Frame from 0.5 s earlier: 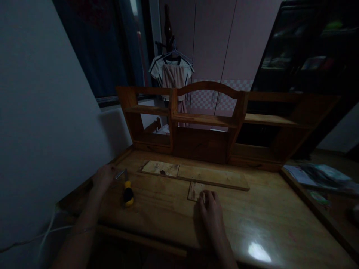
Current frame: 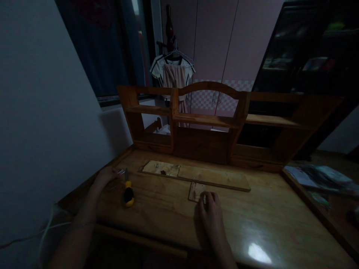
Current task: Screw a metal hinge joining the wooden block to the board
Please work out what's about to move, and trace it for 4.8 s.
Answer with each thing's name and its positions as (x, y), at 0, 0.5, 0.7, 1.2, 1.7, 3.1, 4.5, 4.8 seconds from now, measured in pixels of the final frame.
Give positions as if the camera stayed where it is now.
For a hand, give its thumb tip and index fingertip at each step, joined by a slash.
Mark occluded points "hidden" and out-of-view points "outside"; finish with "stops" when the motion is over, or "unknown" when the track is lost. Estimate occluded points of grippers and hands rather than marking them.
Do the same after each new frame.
metal hinge: (131, 170) (147, 166) (187, 185) (194, 192) (195, 193) (193, 191) (196, 193) (195, 193)
right hand: (204, 199)/(201, 197) (206, 198)/(203, 192) (204, 200)/(201, 195) (199, 203)/(194, 193) (199, 202)/(195, 194) (198, 205)/(192, 193) (202, 203)/(197, 195) (200, 203)/(196, 195)

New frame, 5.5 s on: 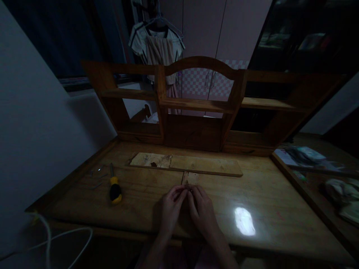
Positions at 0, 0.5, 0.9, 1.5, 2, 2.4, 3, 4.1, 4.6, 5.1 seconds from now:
metal hinge: (187, 186) (188, 185) (184, 182) (182, 185) (192, 178) (188, 171) stops
small metal screw: (99, 170) (99, 170) (99, 170) (99, 170) (99, 170) (99, 170) (99, 170) (99, 170) (109, 162) (118, 154)
left hand: (187, 191)/(186, 189) (187, 189)/(186, 188) (184, 190)/(183, 182) (185, 190)/(177, 177) (182, 183)/(179, 174) (181, 181)/(185, 169) (182, 179)/(185, 166) (168, 173)/(168, 163) unknown
right hand: (191, 195)/(185, 189) (194, 193)/(190, 187) (189, 198)/(182, 184) (189, 197)/(183, 186) (198, 176)/(196, 173) (192, 168)/(194, 164) (193, 173)/(188, 170) stops

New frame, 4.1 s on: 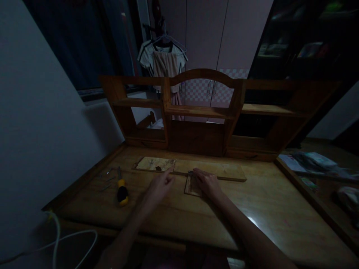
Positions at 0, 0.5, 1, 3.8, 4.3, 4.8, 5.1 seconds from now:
yellow and black screwdriver: (122, 190) (122, 190) (122, 190) hidden (203, 146) (201, 151) (197, 150)
small metal screw: (108, 173) (117, 165) (126, 158) hidden (190, 169) stops

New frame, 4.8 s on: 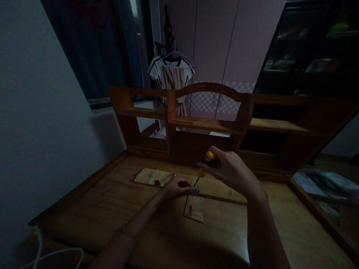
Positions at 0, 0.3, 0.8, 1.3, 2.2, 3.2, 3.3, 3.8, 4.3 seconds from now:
yellow and black screwdriver: (204, 168) (201, 167) (199, 167) (201, 166) (195, 166) stops
right hand: (201, 165)/(211, 163) (199, 164)/(207, 161) (197, 163)/(205, 162) (196, 160)/(208, 159) (190, 157)/(192, 152) (190, 161)/(185, 147) (190, 160)/(186, 148) (189, 161)/(189, 148) (191, 163)/(188, 145)

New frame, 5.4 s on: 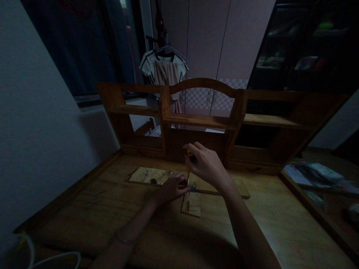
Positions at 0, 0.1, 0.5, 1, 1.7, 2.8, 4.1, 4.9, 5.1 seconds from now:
right hand: (187, 157)/(185, 149) (186, 155)/(186, 148) (187, 156)/(184, 142) (186, 154)/(184, 141) (191, 153)/(190, 147) (193, 152)/(188, 147) (191, 152)/(187, 145) (190, 156)/(182, 143) (189, 153)/(185, 145)

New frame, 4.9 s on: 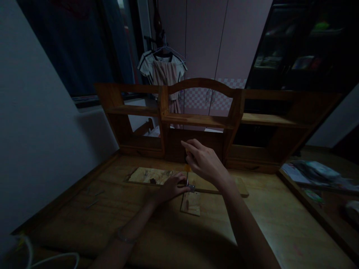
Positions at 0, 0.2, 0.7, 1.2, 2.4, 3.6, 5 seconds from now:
right hand: (189, 155)/(181, 143) (188, 153)/(183, 144) (185, 158)/(183, 149) (188, 157)/(185, 146) (192, 153)/(190, 145) (190, 154)/(192, 146) (188, 155)/(189, 151)

